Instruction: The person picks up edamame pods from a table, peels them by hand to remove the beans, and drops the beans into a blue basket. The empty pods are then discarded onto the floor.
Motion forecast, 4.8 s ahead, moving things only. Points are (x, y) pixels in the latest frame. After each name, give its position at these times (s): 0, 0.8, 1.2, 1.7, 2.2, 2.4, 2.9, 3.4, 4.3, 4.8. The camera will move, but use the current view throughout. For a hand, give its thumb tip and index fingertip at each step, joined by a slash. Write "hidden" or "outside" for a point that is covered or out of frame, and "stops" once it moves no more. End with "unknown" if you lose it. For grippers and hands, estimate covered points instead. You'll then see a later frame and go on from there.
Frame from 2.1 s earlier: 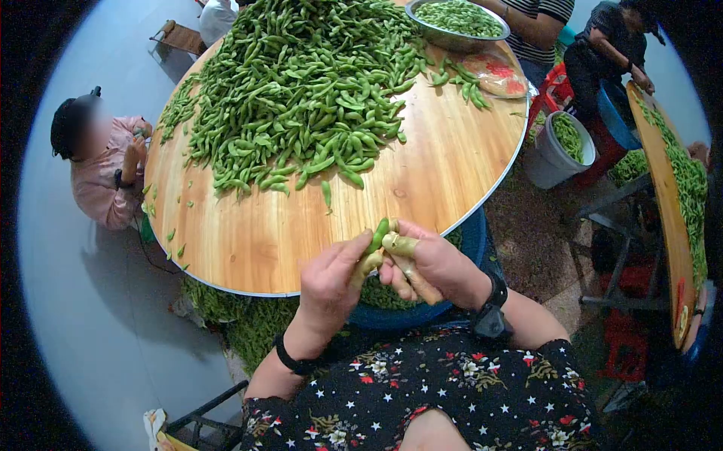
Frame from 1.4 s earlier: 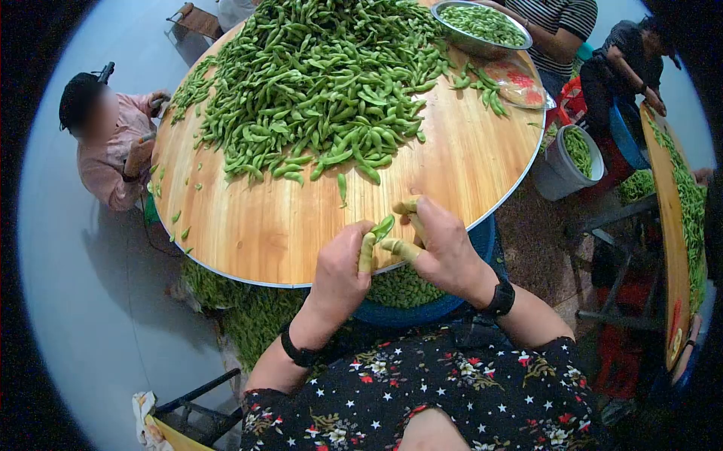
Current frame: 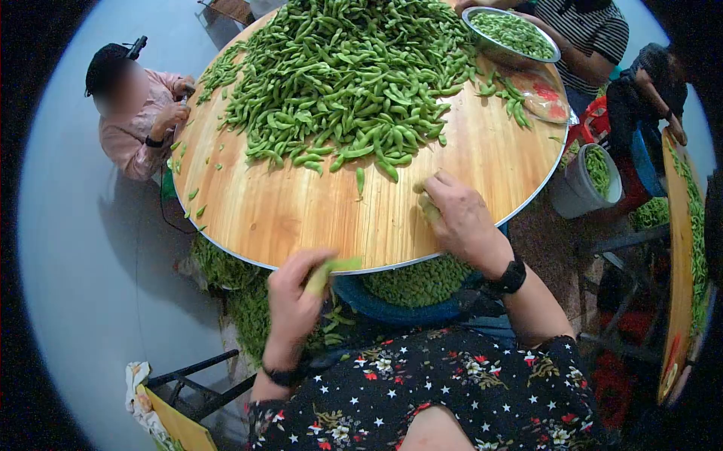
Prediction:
green edamame pod: hidden (361, 152) (369, 197) (384, 216) (389, 220) (389, 223) (398, 256) (404, 246) (427, 266) (425, 263)
small wooden-handled peeling knife: hidden hidden (421, 264) (423, 265) (412, 263) (415, 266) (441, 288) (435, 295) (446, 245) hidden
left hand: (324, 268)/(331, 259) (365, 169)/(364, 145) (367, 200)/(365, 177) (369, 226)/(375, 203) (375, 239)/(387, 209) (372, 241)/(387, 210) (387, 271)/(399, 237) (397, 261)/(397, 244) (411, 279)/(421, 261) (415, 279)/(425, 228)
right hand: (436, 208)/(427, 194) (422, 227)/(416, 211) (405, 235)/(391, 226) (400, 223)/(380, 214) (405, 232)/(389, 221) (404, 234)/(389, 226) (414, 254)/(398, 260) (413, 250)/(403, 255) (438, 254)/(441, 244) (434, 272)/(434, 256)

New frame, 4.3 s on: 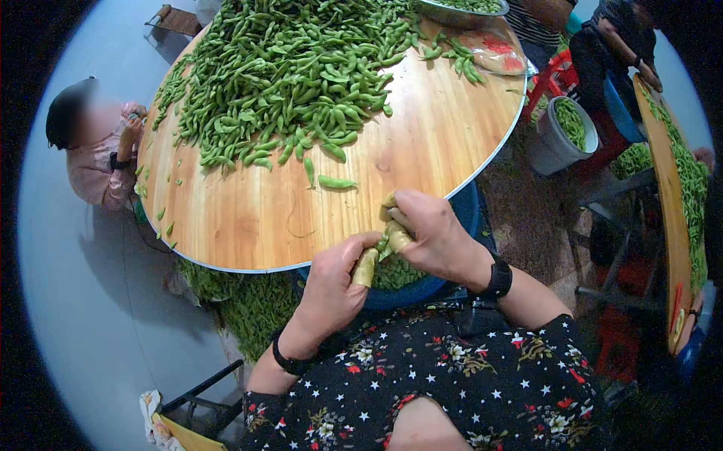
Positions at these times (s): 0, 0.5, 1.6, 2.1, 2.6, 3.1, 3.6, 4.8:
green edamame pod: (383, 244) (380, 241) (347, 229) (333, 244) (318, 233) (319, 235) (334, 233) hidden
plump green edamame pod: (337, 183) (337, 183) (337, 183) (337, 183) (337, 183) (337, 183) (337, 183) (354, 198)
small wooden-handled peeling knife: (400, 219) hidden (415, 265) (377, 226) (396, 199) (382, 208) (377, 233) (395, 228)
left hand: (369, 261)/(376, 240) (373, 259)/(371, 204) (358, 229)/(314, 181) (344, 249)/(346, 237) (328, 231)/(329, 221) (331, 232)/(328, 219) (338, 233)/(338, 218) (354, 203)/(354, 183)
right hand: (393, 229)/(394, 218) (391, 249)/(387, 232) (376, 245)/(374, 227) (371, 237)/(365, 225) (377, 208)/(373, 191) (380, 207)/(373, 191) (376, 248)/(377, 230) (391, 229)/(376, 217)

